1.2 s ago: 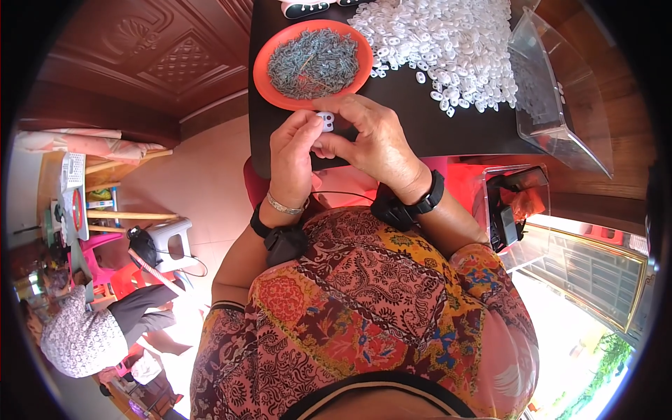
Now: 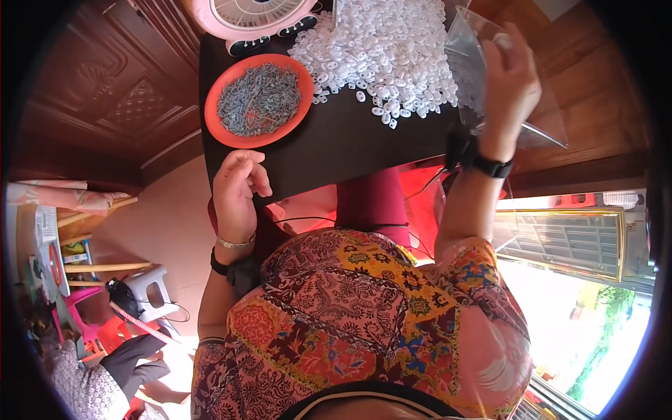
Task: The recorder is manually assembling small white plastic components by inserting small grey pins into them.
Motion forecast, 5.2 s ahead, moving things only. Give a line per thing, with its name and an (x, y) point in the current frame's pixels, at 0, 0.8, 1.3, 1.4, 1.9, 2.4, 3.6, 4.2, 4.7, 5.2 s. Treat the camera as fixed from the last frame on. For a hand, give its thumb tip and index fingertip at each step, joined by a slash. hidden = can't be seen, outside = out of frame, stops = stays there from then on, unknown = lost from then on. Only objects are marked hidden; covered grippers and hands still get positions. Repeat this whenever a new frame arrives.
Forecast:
small white plastic piece: hidden hidden hidden hidden (267, 156) (252, 172) (254, 179) (251, 177) (242, 171) (249, 173)
left hand: (245, 162)/(260, 158) (244, 174)/(258, 175) (244, 174)/(259, 176) (245, 174)/(260, 176) (258, 168)/(275, 170) (246, 171)/(261, 177) (248, 178)/(257, 183) (245, 177)/(252, 182) (239, 171)/(245, 179) (247, 175)/(251, 182)
right hand: (490, 41)/(506, 28) (324, 93)/(321, 93) (315, 103)/(316, 100) (316, 101)/(319, 99) (271, 152)/(269, 156) (259, 178)/(258, 174) (319, 110)/(322, 112) (310, 101)/(312, 99) (265, 156)/(260, 157) (255, 163)/(255, 167)

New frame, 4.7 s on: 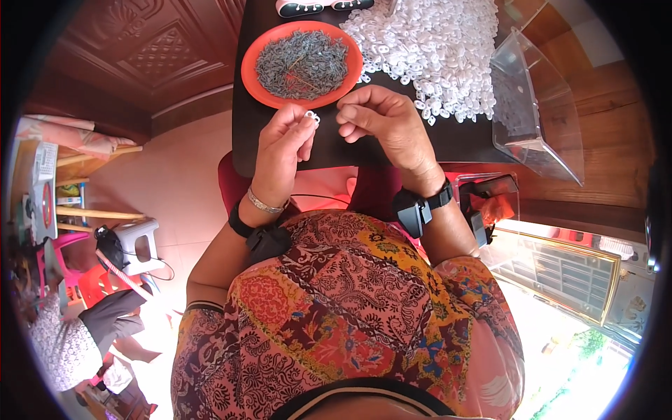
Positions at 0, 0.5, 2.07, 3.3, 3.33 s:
small white plastic piece: (312, 117) (321, 120) (334, 130) stops
left hand: (309, 116)/(312, 127) (320, 122)/(319, 132) (329, 125)/(330, 139) (326, 131)/(328, 142) (326, 132)/(327, 142)
right hand: (348, 107)/(339, 107) (333, 112)/(328, 116) (442, 96)/(441, 92) (358, 109)/(350, 115) (356, 110)/(348, 116)

